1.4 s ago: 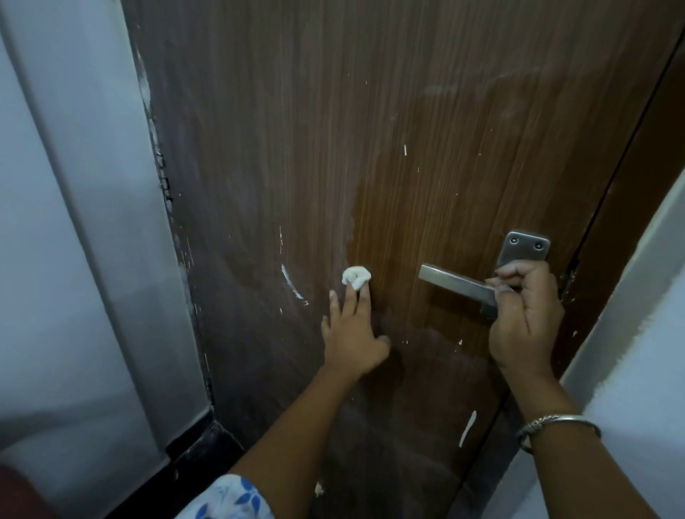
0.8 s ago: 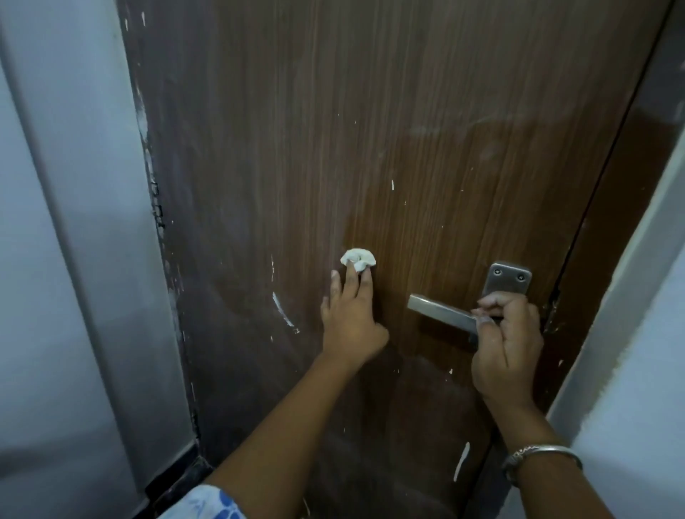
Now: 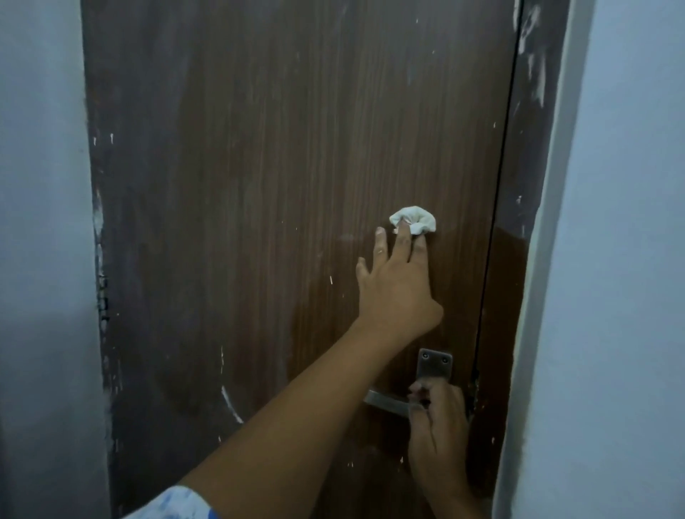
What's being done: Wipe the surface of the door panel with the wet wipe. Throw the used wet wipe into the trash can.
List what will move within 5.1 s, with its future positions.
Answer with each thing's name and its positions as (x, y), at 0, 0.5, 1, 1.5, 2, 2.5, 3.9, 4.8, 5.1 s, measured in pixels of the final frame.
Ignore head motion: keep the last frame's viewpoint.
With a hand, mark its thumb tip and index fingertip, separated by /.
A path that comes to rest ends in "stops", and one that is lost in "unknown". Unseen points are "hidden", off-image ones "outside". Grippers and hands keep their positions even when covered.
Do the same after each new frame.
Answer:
white wet wipe: (413, 220) (496, 248) (421, 334) (416, 359) (425, 391) (370, 402) outside outside hidden
left hand: (427, 302)/(420, 228) (480, 344)/(495, 260) (418, 395)/(425, 337) (398, 418)/(430, 362) (354, 417)/(365, 365) (328, 433)/(328, 370) outside outside unknown
right hand: (409, 395)/(403, 393) (366, 480)/(360, 467) (438, 362)/(439, 344) (426, 359)/(415, 344) (424, 404)/(429, 384) (369, 421)/(372, 400) outside unknown

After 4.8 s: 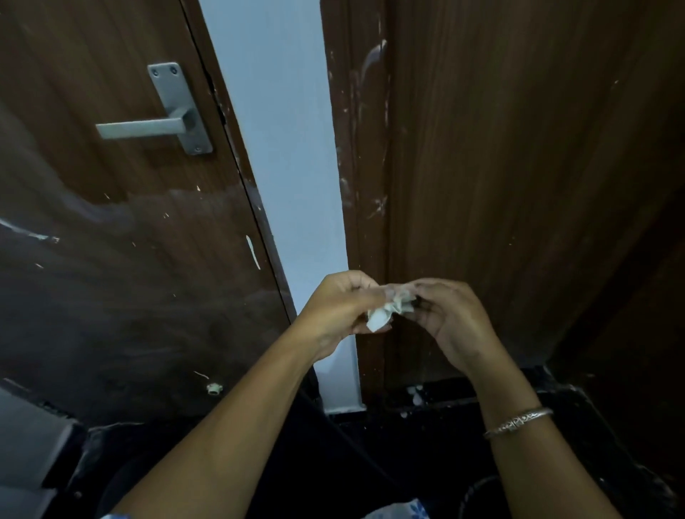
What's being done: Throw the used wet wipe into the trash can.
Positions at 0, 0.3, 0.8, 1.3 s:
white wet wipe: (390, 306) (410, 316) (533, 428) outside
left hand: (389, 298)/(385, 298) (406, 339)/(413, 300) (525, 430)/(523, 425) outside
right hand: (404, 290)/(391, 293) (414, 323)/(411, 301) (548, 421)/(550, 418) outside

